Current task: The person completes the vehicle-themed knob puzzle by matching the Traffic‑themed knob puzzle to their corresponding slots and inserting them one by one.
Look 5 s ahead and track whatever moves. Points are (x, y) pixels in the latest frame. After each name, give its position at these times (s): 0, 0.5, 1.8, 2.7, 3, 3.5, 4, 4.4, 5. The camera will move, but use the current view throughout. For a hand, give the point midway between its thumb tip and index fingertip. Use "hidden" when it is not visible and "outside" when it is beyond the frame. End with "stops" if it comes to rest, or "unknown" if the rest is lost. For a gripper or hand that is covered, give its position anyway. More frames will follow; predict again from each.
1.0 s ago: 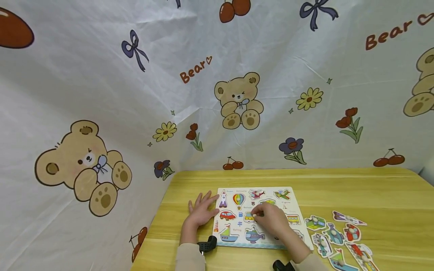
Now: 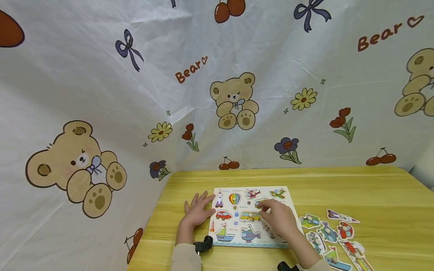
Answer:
green truck puzzle piece: (310, 221) hidden (309, 222) (308, 223) (310, 221) (308, 212) (306, 212) (305, 211) (303, 209)
right hand: (262, 212) (287, 202) (310, 218) (308, 219) (309, 217) (311, 212) (309, 213) (310, 213) (308, 210)

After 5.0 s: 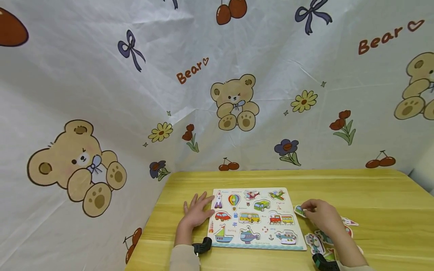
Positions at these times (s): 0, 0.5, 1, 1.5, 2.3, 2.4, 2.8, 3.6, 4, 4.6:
green truck puzzle piece: (302, 211) (295, 210) (285, 208) (275, 207) (267, 207) (266, 207) (262, 206) stops
right hand: (307, 212) (299, 210) (289, 208) (279, 207) (271, 208) (270, 208) (266, 207) stops

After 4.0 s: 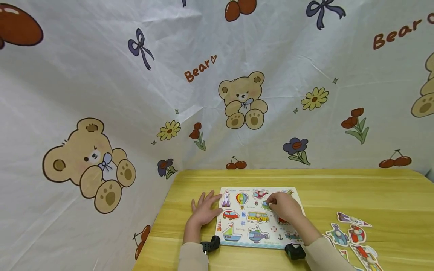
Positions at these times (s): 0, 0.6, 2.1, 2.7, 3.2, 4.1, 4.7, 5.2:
right hand: (272, 206) (272, 207) (316, 202) (341, 204) (344, 212) (351, 218) (350, 218) (348, 213)

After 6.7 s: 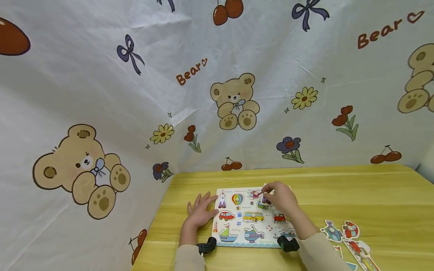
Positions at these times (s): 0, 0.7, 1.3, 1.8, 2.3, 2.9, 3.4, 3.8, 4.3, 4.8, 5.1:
purple and white rocket puzzle piece: (266, 197) (236, 199) (230, 201) (223, 201) stops
right hand: (267, 195) (236, 197) (230, 200) (225, 198) (224, 199) (225, 199) (226, 198) (234, 195) (257, 198) (287, 204) (305, 212)

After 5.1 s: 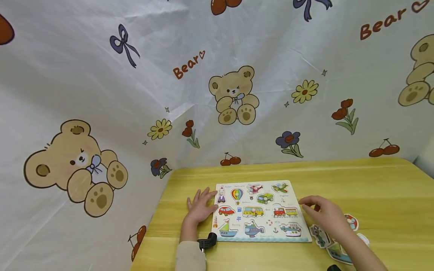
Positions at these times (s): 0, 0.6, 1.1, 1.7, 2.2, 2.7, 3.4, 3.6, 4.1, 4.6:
white cruise ship puzzle piece: (319, 236) (319, 236) (319, 236) (319, 236) (318, 233) (313, 230) (299, 230) (296, 230) (291, 230) (291, 230)
right hand: (305, 207) (319, 225) (320, 236) (322, 239) (321, 235) (315, 230) (304, 233) (301, 232) (293, 233) (292, 233)

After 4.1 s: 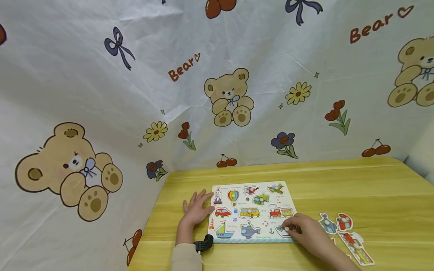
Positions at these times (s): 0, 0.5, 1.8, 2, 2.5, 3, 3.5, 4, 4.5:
right hand: (289, 233) (288, 233) (287, 233) (287, 233) (293, 229) (318, 221) (329, 222) (329, 224) (327, 226)

